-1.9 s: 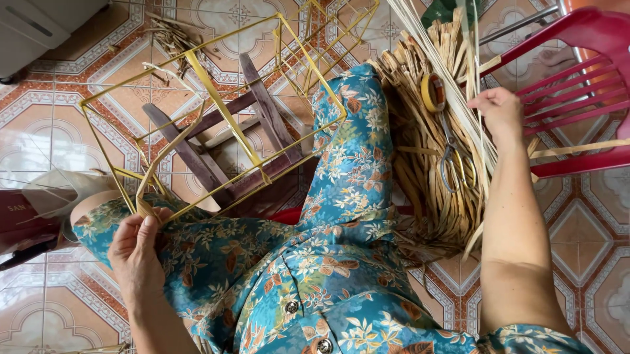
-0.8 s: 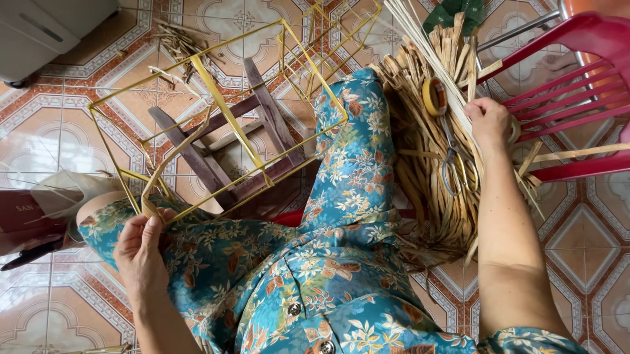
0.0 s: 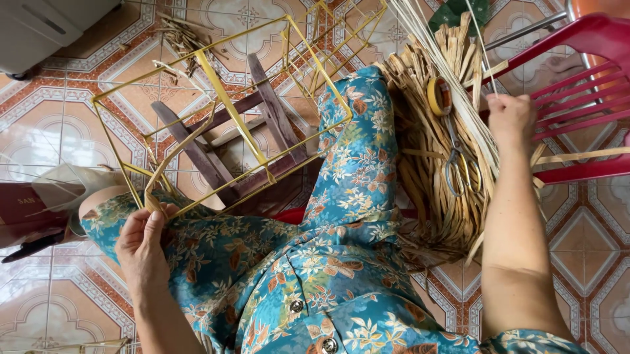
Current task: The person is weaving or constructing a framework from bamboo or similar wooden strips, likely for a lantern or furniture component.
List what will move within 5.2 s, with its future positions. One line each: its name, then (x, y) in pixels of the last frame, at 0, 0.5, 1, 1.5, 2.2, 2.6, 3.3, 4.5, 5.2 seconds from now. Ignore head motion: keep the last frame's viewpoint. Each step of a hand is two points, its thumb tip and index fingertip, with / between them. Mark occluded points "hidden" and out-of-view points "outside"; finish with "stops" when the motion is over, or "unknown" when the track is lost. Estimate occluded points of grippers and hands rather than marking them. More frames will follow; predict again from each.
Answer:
yellow wire basket frame: (226, 117) (231, 124) (217, 127) (208, 123) (214, 126) (212, 128) (208, 129) (211, 128) (221, 127)
tan dried fiber strip: (183, 144) (178, 154) (169, 150) (165, 154) (155, 167) (165, 170) (216, 150) (211, 219) (162, 159)
thin white reed stick: (488, 69) (495, 157) (222, 101) (198, 93) (135, 171) (154, 172) (160, 224) (133, 198) (175, 241)
left hand: (155, 212)/(159, 208) (158, 212)/(164, 212) (155, 209)/(161, 209) (153, 212)/(158, 212) (156, 211)/(157, 208) (158, 214)/(129, 195) (180, 235)/(173, 228) (158, 216)/(161, 217) (170, 220)/(165, 211)
right hand: (493, 99)/(491, 99) (472, 54)/(463, 55) (248, 19)/(240, 14) (189, 20)/(190, 39) (95, 127)/(96, 136) (203, 236)/(196, 222) (214, 215)/(221, 218) (223, 221)/(228, 220) (144, 128)/(146, 126)

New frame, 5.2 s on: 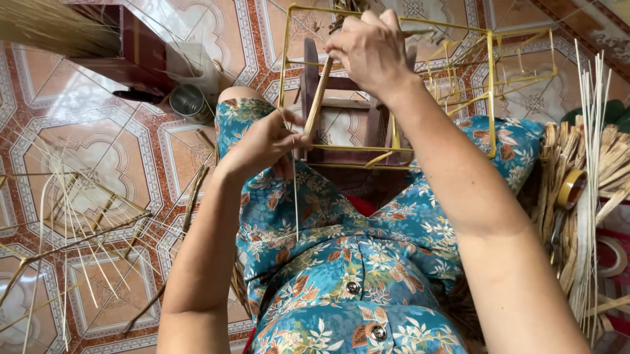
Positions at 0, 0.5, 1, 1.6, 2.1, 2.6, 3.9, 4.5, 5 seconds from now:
yellow wire basket frame: (404, 88) (390, 84) (398, 86) (396, 82) stops
tan dried fiber strip: (323, 84) (336, 68) (346, 65) (323, 71) (322, 70) (305, 92) (337, 162) (354, 138) (340, 143)
thin white reed stick: (293, 157) (286, 75) (283, 75) (283, 99) (286, 89) stops
thin white reed stick: hidden hidden (603, 199) outside (379, 59) (314, 80) (304, 101) (301, 92) (305, 101)
left hand: (305, 137)/(300, 128) (304, 133)/(306, 142) (309, 131)/(309, 139) (304, 128)/(303, 132) (304, 119)/(304, 124) (298, 118)/(299, 121) (304, 136)/(301, 130) (309, 127)/(307, 138) (311, 137)/(308, 132)
right hand: (331, 48)/(334, 47) (545, 175)/(550, 164) (601, 233)/(605, 234) outside (389, 23)/(388, 27) (316, 71)/(314, 74) (348, 173)/(354, 168) (321, 163)/(320, 147) (353, 146)/(343, 154)

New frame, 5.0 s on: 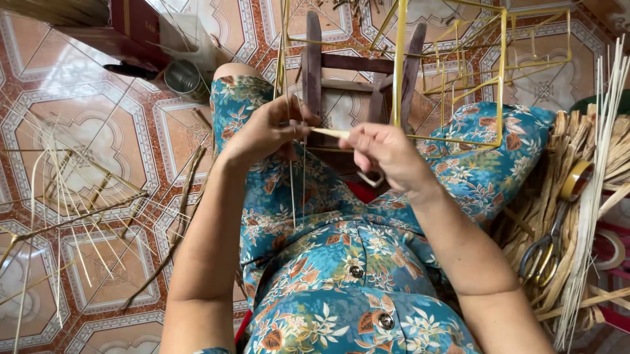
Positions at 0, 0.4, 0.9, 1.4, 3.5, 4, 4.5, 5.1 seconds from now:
tan dried fiber strip: (340, 134) (342, 60) (343, 158) (350, 116) (350, 103) (348, 105) (340, 101) (357, 115)
thin white reed stick: (285, 79) (281, 82) (281, 80) (285, 80) (269, 84) (269, 81) (268, 84) (270, 75)
thin white reed stick: (304, 88) (302, 83) (303, 81) (305, 165) (282, 80) (310, 73) (310, 77) (311, 67)
thin white reed stick: hidden hidden hidden hidden (567, 104) (380, 50) (334, 64) (331, 61)
left hand: (310, 127)/(307, 121) (314, 122)/(304, 122) (280, 105)/(284, 100) (306, 130)/(303, 125) (314, 118)/(313, 123) (310, 116)/(314, 120) (311, 114)/(311, 120) (305, 116)/(316, 117)
right hand: (354, 137)/(343, 145) (344, 144)/(334, 134) (333, 169)/(330, 167) (363, 123)/(354, 127) outside/(627, 76) outside (342, 40)/(342, 44) (328, 152)/(324, 137)

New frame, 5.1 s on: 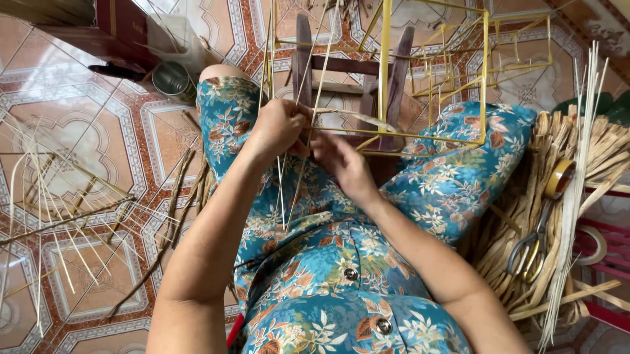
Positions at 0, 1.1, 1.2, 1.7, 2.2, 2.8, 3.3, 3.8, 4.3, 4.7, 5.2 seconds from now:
yellow wire basket frame: (382, 67) (387, 65) (384, 72) (384, 70) (380, 73) (382, 71) (382, 73) (386, 71) (380, 74) (385, 64) (398, 74)
tan dried fiber strip: (352, 115) (329, 166) (332, 158) (357, 124) (327, 134) (337, 68) (352, 92) (350, 99) (354, 103) (343, 153) (346, 91)
thin white reed stick: (265, 74) (272, 73) (271, 77) (269, 80) (268, 80) (267, 78) (268, 77) (272, 78) (266, 78) (264, 72) (273, 90)
thin white reed stick: (306, 67) (300, 63) (300, 66) (303, 63) (300, 69) (298, 67) (293, 72) (299, 68) (289, 74) (280, 73) (287, 175)
thin white reed stick: (326, 61) (322, 55) (321, 59) (319, 58) (311, 60) (308, 62) (312, 67) (303, 63) (310, 69) (312, 58) (304, 181)
left hand: (300, 116)/(311, 117) (315, 137)/(311, 123) (314, 140)/(311, 125) (315, 139)/(312, 124) (317, 129)/(311, 125) (319, 124)/(310, 125) (316, 118)/(312, 128) (323, 125)/(315, 121) (317, 121)/(308, 124) (309, 126)/(305, 101) (329, 125)/(329, 132)
right hand: (323, 152)/(319, 138) (337, 179)/(337, 174) (339, 174)/(337, 166) (373, 120)/(374, 129) (325, 139)/(326, 137) (393, 83)/(372, 79) (318, 131)/(320, 111) (367, 119)/(347, 111) (326, 131)/(331, 107) (353, 169)/(356, 162) (364, 69)/(359, 61)

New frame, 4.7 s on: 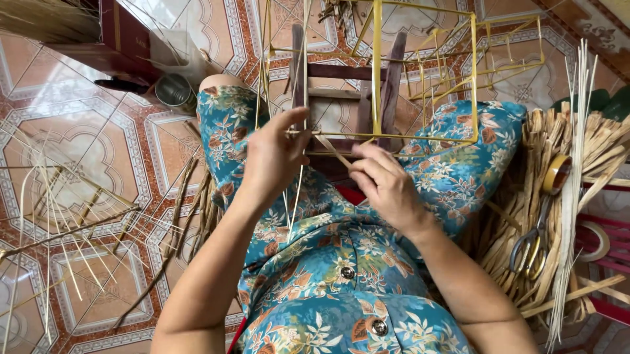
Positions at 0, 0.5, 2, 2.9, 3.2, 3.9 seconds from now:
yellow wire basket frame: (374, 71) (390, 80) (375, 79) stops
tan dried fiber strip: (340, 157) (340, 98) (331, 84) stops
thin white reed stick: (261, 84) (271, 100) (265, 52) stops
thin white reed stick: (276, 84) (288, 181) (287, 46) stops
thin white reed stick: (305, 69) (304, 186) (307, 10) (303, 19) stops
thin white reed stick: hidden hidden (620, 199) (582, 183) (594, 191) outside
left hand: (305, 133)/(300, 109) (326, 131)/(326, 138) (319, 127)/(318, 136) stops
right hand: (350, 172)/(353, 165) (356, 76)/(351, 69) (616, 225)/(618, 223) (571, 215)/(574, 215) (591, 214)/(595, 212) (623, 188)/(629, 185)

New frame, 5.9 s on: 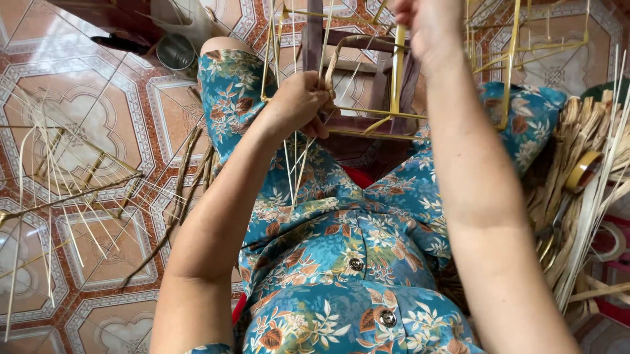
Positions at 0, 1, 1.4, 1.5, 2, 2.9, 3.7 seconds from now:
tan dried fiber strip: (349, 39) (347, 51) (368, 60) (364, 63) (368, 70) (365, 65) (345, 124)
thin white reed stick: (294, 49) (296, 50) (294, 51) (294, 51) (297, 49) (295, 40) (307, 43)
thin white reed stick: (324, 44) (324, 46) (315, 51) (320, 46) (325, 46) (318, 32) (334, 40)
thin white reed stick: (374, 39) (346, 46) (341, 55) (342, 51) (348, 45) (325, 50) (338, 46)
left hand: (327, 92)/(330, 97) (326, 96)/(321, 91) (326, 94)/(316, 92) (325, 97)/(319, 94) (331, 106)/(332, 109) (334, 99)/(325, 102) (339, 98)/(336, 113)
right hand: outside (335, 86)/(338, 85) (346, 91)/(347, 84) (360, 109)/(355, 106) (339, 115)/(338, 105) (348, 131)/(347, 125) (355, 136)/(351, 136)

